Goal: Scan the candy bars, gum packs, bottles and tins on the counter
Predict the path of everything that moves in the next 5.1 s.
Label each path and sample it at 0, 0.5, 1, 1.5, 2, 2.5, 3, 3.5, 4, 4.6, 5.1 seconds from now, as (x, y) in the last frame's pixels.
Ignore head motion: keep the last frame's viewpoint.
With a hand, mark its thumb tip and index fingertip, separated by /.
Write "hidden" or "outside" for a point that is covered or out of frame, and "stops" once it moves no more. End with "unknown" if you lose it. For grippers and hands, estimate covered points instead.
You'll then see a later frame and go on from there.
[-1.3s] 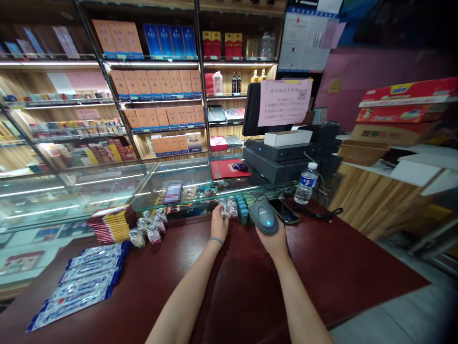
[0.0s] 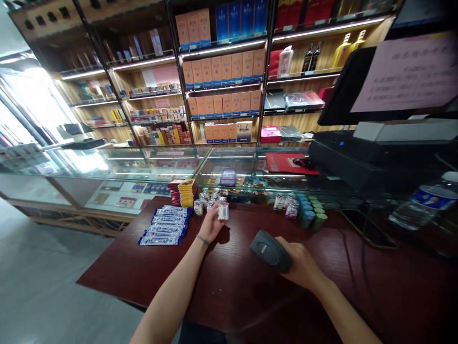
gray barcode scanner: (271, 250) (278, 243) (283, 241) (281, 241) (310, 230) (342, 225) (344, 225) (333, 227) (276, 249) (272, 251) (279, 245)
small clear bottle of yellow candy: (223, 210) (192, 194) (193, 213) (196, 213) (201, 213) (196, 214) stops
small clear bottle of pink candy: (292, 208) (292, 208) (292, 208) (292, 208) (292, 208) (292, 208) (292, 208) (259, 213) (221, 220) (218, 218) (210, 210)
left hand: (219, 208)/(222, 199) (193, 197)/(184, 185) (195, 218)/(192, 206) (197, 219)/(195, 206) (210, 212)/(204, 202) (283, 214)/(280, 199) (293, 215)/(296, 206) (261, 215)/(256, 205) (219, 213)/(221, 208) (214, 212)/(217, 206) (211, 215)/(210, 206)
right hand: (281, 263)/(271, 246) (288, 251)/(280, 235) (287, 247)/(284, 234) (285, 247)/(283, 234) (305, 235)/(313, 226) (334, 232)/(345, 227) (334, 232)/(346, 227) (324, 233)/(335, 226) (283, 257)/(277, 236) (281, 262)/(271, 242) (285, 254)/(279, 237)

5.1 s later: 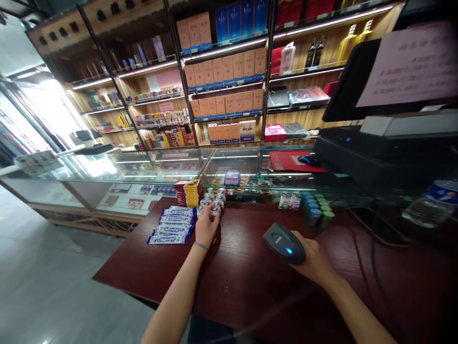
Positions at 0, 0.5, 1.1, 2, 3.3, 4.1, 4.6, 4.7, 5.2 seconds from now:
gray barcode scanner: (285, 244) (285, 243) (308, 230) (348, 223) (279, 248) (289, 240) (289, 240) (289, 241) (307, 227)
small clear bottle of yellow candy: (284, 201) (284, 201) (284, 201) (286, 199) (237, 217) (189, 218) (197, 221) (198, 221) (204, 218)
left hand: (217, 215)/(215, 206) (217, 216)/(216, 206) (238, 219)/(237, 210) (288, 205)/(287, 194) (233, 214)/(236, 207) (195, 219)/(188, 209) (200, 226)/(196, 214) (200, 226)/(197, 214) (212, 217)/(207, 206)
right hand: (292, 253)/(284, 236) (292, 253)/(285, 235) (305, 238)/(309, 227) (331, 229)/(345, 219) (286, 260)/(278, 243) (290, 250)/(288, 234) (291, 249)/(289, 235) (290, 249)/(288, 235) (305, 237)/(308, 226)

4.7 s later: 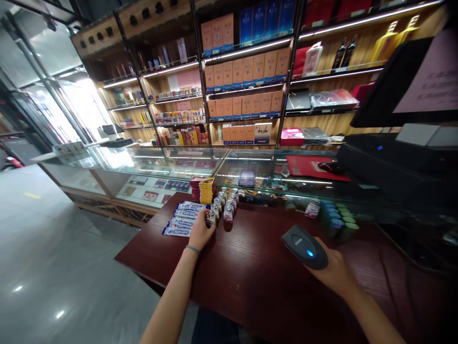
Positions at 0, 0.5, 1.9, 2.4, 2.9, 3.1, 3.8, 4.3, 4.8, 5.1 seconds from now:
gray barcode scanner: (306, 248) (326, 237) (376, 235) (343, 237) (303, 250) (305, 247) (313, 240) (317, 240) (326, 238) (354, 235)
small clear bottle of pink candy: (312, 208) (312, 208) (309, 209) (264, 215) (254, 212) (255, 213) (227, 217) stops
left hand: (213, 223)/(210, 211) (227, 215)/(222, 204) (310, 214)/(311, 204) (262, 210)/(259, 203) (250, 207)/(252, 201) (252, 208)/(252, 201) (231, 223)/(225, 212) (229, 225)/(225, 213) (230, 225)/(224, 211) (254, 227)/(253, 216)
right hand: (306, 256)/(305, 242) (323, 247)/(328, 235) (370, 245)/(380, 241) (336, 247)/(341, 235) (309, 262)/(304, 250) (311, 260)/(303, 242) (314, 252)/(314, 237) (315, 251)/(316, 236) (321, 249)/(323, 235) (344, 244)/(353, 232)

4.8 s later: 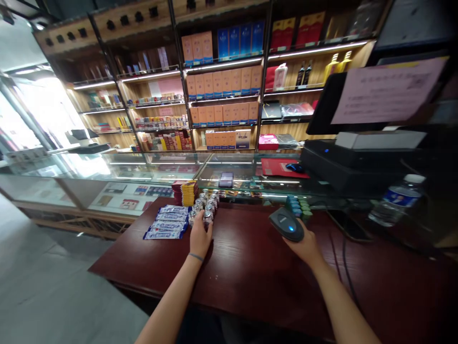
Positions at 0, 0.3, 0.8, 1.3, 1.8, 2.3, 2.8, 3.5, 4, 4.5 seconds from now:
gray barcode scanner: (287, 225) (306, 219) (342, 222) (341, 223) (321, 220) (266, 240) (272, 235) (278, 232) (280, 232) (290, 225)
small blue mint tin: (297, 213) (297, 213) (297, 213) (295, 218) (253, 210) (230, 207) (232, 206) (229, 199) stops
left hand: (209, 222)/(204, 210) (230, 222)/(228, 212) (290, 223)/(289, 206) (294, 222)/(297, 215) (250, 205)/(248, 199) (227, 202)/(229, 198) (231, 202)/(230, 199) (229, 199)/(227, 193) (230, 199)/(226, 195) (234, 206)/(225, 195)
right hand: (283, 234)/(285, 223) (299, 227)/(305, 218) (329, 226)/(341, 221) (327, 227)/(340, 220) (310, 228)/(318, 220) (276, 250)/(267, 235) (278, 245)/(274, 234) (283, 241)/(279, 230) (285, 241)/(281, 231) (291, 235)/(291, 223)

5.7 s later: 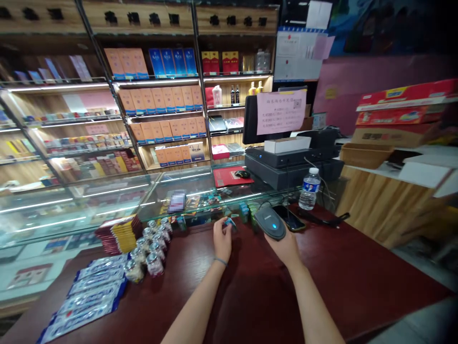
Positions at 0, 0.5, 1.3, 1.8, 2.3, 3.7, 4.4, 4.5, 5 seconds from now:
gray barcode scanner: (270, 222) (230, 255) (225, 263) (229, 257) (229, 258) (274, 220) (258, 227) (246, 236) (223, 267)
small blue mint tin: (230, 224) (186, 239) (185, 239) (179, 226) stops
small blue mint tin: (245, 213) (245, 213) (245, 213) (245, 213) (245, 213) (244, 212) (207, 229) (195, 235) (182, 238)
left hand: (229, 225)/(227, 220) (182, 232)/(183, 227) (183, 232)/(182, 228) (179, 229)/(178, 223) (179, 232)/(177, 221) (242, 221)/(242, 207) (203, 224)/(201, 219) (192, 228)/(192, 223) (179, 232)/(183, 228)
right hand: (266, 232)/(269, 221) (238, 264)/(230, 247) (236, 271)/(225, 258) (237, 265)/(230, 255) (238, 266)/(229, 254) (270, 229)/(275, 220) (257, 237)/(259, 228) (247, 246)/(247, 234) (236, 275)/(226, 264)

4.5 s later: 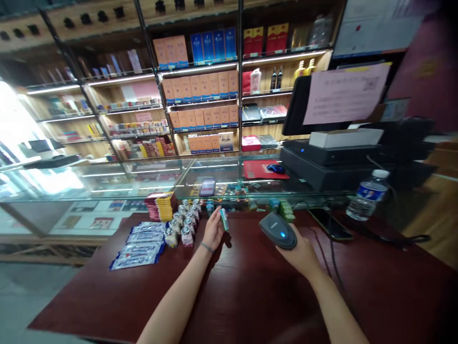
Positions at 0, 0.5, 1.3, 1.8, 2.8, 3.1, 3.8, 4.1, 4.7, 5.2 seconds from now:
gray barcode scanner: (278, 231) (251, 255) (255, 247) (258, 246) (284, 225) (295, 222) (291, 223) (269, 233) (250, 255) (255, 247)
small blue mint tin: (224, 220) (211, 220) (208, 216) (209, 211) (209, 213) (209, 213) (209, 213) hidden hidden hidden
small blue mint tin: (274, 205) (274, 205) (274, 205) (274, 205) (274, 205) (274, 205) (254, 206) (216, 219) (208, 220) (209, 219)
left hand: (221, 213)/(221, 208) (210, 214)/(213, 211) (211, 216)/(206, 210) (213, 212)/(208, 207) (250, 214)/(249, 203) (269, 212)/(272, 198) (253, 208)/(251, 203) (212, 213)/(212, 207) (203, 214)/(207, 210) (215, 219)/(208, 210)
right hand: (279, 242)/(279, 230) (263, 266)/(254, 252) (264, 256)/(257, 243) (266, 254)/(260, 244) (284, 235)/(288, 227) (294, 231)/(298, 224) (289, 232)/(294, 226) (268, 245)/(269, 229) (258, 264)/(251, 255) (260, 257)/(255, 244)

